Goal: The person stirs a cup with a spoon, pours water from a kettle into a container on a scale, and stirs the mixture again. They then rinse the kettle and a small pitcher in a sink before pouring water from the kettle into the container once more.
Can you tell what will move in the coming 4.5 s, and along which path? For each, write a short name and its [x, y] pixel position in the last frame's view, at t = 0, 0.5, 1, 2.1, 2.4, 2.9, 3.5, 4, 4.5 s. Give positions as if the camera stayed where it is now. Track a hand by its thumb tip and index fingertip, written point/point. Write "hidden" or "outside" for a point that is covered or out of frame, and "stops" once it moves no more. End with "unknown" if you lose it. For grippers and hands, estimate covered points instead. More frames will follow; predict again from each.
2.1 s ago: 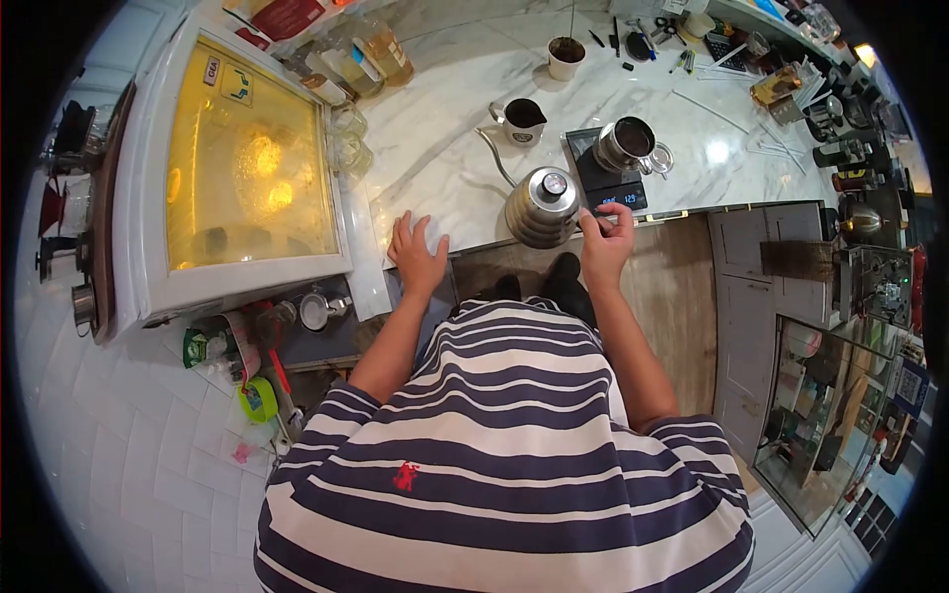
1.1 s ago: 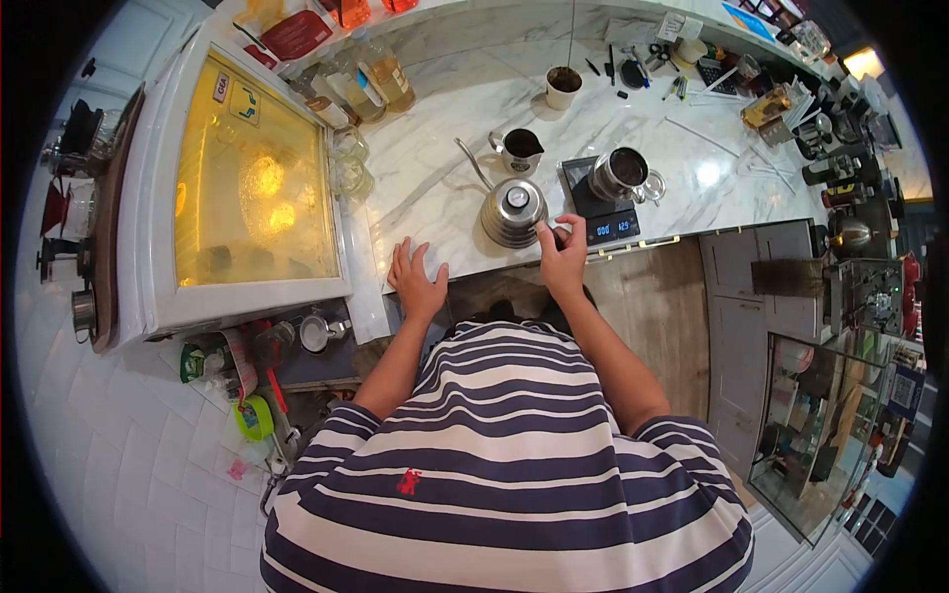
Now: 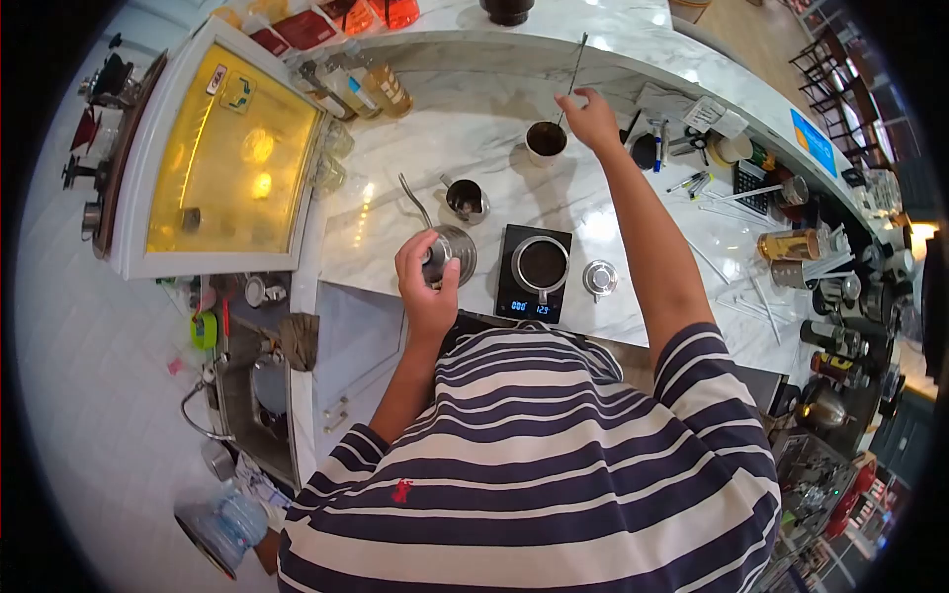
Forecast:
long metal bar spoon: [571, 86] [579, 121] [654, 299] [582, 321] [587, 318] [584, 320] [580, 319] [579, 325] [575, 329]
left hand: [452, 262]/[434, 238] [480, 266]/[464, 240] [511, 293]/[501, 264] [464, 314]/[463, 292] [466, 320]/[465, 296] [475, 318]/[474, 294] [471, 321]/[472, 298] [463, 315]/[464, 292] [466, 311]/[466, 287]
right hand: [559, 96]/[575, 94] [572, 114]/[574, 118] [658, 290]/[637, 284] [572, 310]/[568, 306] [574, 308]/[572, 304] [567, 309]/[566, 305] [567, 307]/[566, 301] [571, 319]/[568, 311] [567, 321]/[562, 312]

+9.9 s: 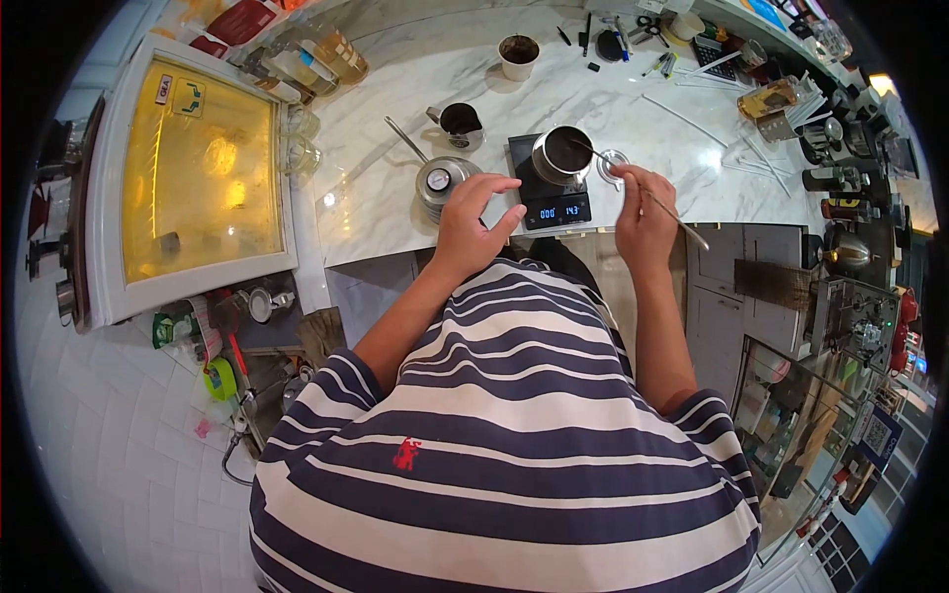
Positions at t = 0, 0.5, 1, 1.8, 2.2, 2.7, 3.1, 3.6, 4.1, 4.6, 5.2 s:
long metal bar spoon: [639, 185] [633, 199] [627, 208] [627, 204] [626, 201] [636, 196] [633, 193] [642, 193] [639, 197] [628, 192] [649, 187]
left hand: [522, 212]/[516, 186] [513, 208]/[507, 183] [518, 204]/[514, 179] [515, 200]/[511, 176] [518, 198]/[514, 174] [522, 196]/[517, 170] [529, 201]/[525, 175] [522, 207]/[517, 181] [516, 204]/[510, 178] [518, 199]/[511, 174] [529, 190]/[519, 167]
right hand: [624, 177]/[618, 171] [627, 193]/[619, 185] [617, 198]/[610, 192] [617, 194]/[610, 186] [618, 192]/[610, 186] [620, 185]/[613, 177] [618, 181]/[611, 174] [628, 181]/[621, 174] [624, 184]/[618, 179] [612, 182]/[606, 177] [632, 176]/[626, 171]

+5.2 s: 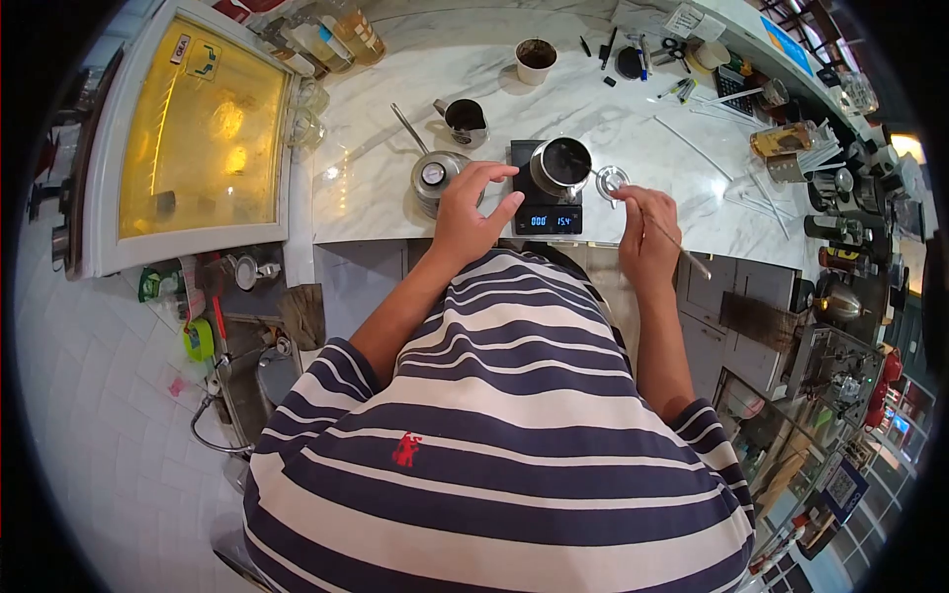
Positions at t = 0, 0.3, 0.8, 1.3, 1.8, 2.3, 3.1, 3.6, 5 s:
long metal bar spoon: [641, 211] [642, 201] [648, 195] [654, 192] [649, 186] [655, 176] [652, 179] [661, 174] [659, 182]
left hand: [519, 197]/[514, 173] [532, 190]/[526, 164] [534, 192]/[524, 168] [545, 192]/[532, 170] [540, 188]/[526, 166] [547, 187]/[534, 165] [553, 190]/[540, 168] [552, 192]/[539, 170] [547, 201]/[534, 177]
right hand: [625, 197]/[620, 192] [625, 188]/[617, 183] [632, 187]/[628, 181] [632, 184]/[628, 179] [626, 178]/[622, 175] [632, 169]/[628, 167] [628, 173]/[626, 171] [638, 167]/[633, 165] [636, 175]/[632, 171]

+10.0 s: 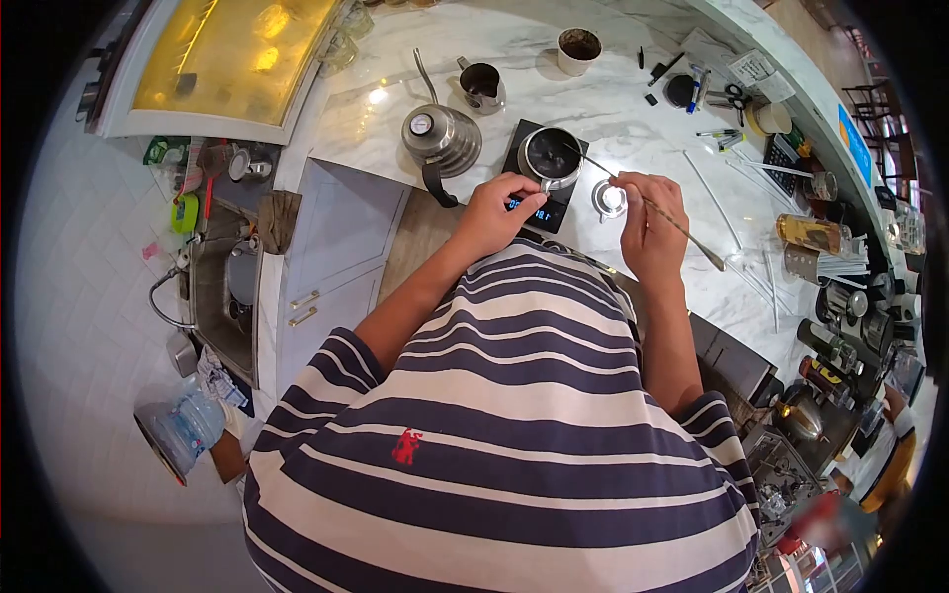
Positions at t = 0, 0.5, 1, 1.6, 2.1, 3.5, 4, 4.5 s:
long metal bar spoon: [645, 200] [646, 205] [679, 196] [666, 45] [613, 1] outside stops
left hand: [540, 199]/[539, 193] [539, 199]/[537, 193] [525, 188]/[526, 177] [487, 170]/[489, 159] [484, 155]/[483, 147] [485, 149]/[484, 139] [476, 172]/[476, 160] [387, 192]/[387, 183]
right hand: [624, 185]/[619, 180] [624, 187]/[619, 184] [678, 184]/[654, 181] [706, 38]/[688, 42] [600, 6]/[599, 16] [603, 4]/[611, 8] [640, 58]/[642, 60] [452, 118]/[462, 96]

